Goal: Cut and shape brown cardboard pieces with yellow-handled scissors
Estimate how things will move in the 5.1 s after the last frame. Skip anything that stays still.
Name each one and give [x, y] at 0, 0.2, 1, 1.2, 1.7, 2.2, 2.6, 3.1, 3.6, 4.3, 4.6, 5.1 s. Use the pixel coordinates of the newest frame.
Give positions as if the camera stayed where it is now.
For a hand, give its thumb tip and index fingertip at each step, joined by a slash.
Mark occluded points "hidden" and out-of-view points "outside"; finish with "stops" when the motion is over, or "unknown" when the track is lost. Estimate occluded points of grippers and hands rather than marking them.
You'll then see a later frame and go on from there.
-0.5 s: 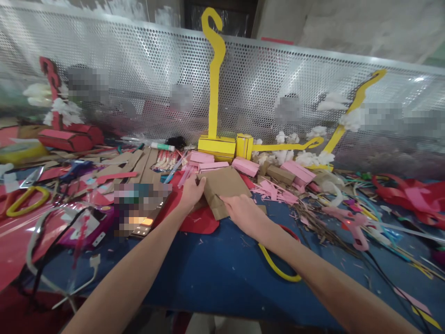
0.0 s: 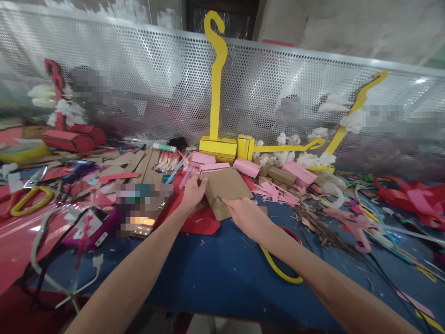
brown cardboard sheet: [227, 190] [226, 190] [212, 167] [227, 176] [251, 185] [243, 183] [238, 206] [203, 165] [209, 167] [235, 192] [238, 193] [240, 196]
scissors with yellow and red handles: [268, 252] [268, 252] [268, 252] [268, 252] [268, 252] [268, 252] [268, 252] [268, 252] [281, 245] [281, 204] [286, 197] [285, 203]
slim craft knife: [221, 199] [224, 206] [272, 175] [283, 175] [285, 175] [288, 175] [277, 187] hidden hidden hidden hidden hidden
left hand: [206, 179]/[204, 182] [206, 178]/[205, 181] [193, 168]/[198, 170] [204, 176]/[202, 175] [242, 205]/[238, 198] [225, 184]/[222, 183] [225, 195]/[226, 195] [187, 163]/[186, 162] [194, 163]/[192, 164] [232, 191]/[226, 184] [235, 194]/[230, 188] [237, 199]/[233, 196]
right hand: [232, 208]/[224, 205] [233, 211]/[225, 209] [276, 182]/[273, 191] [289, 181]/[282, 197] unknown

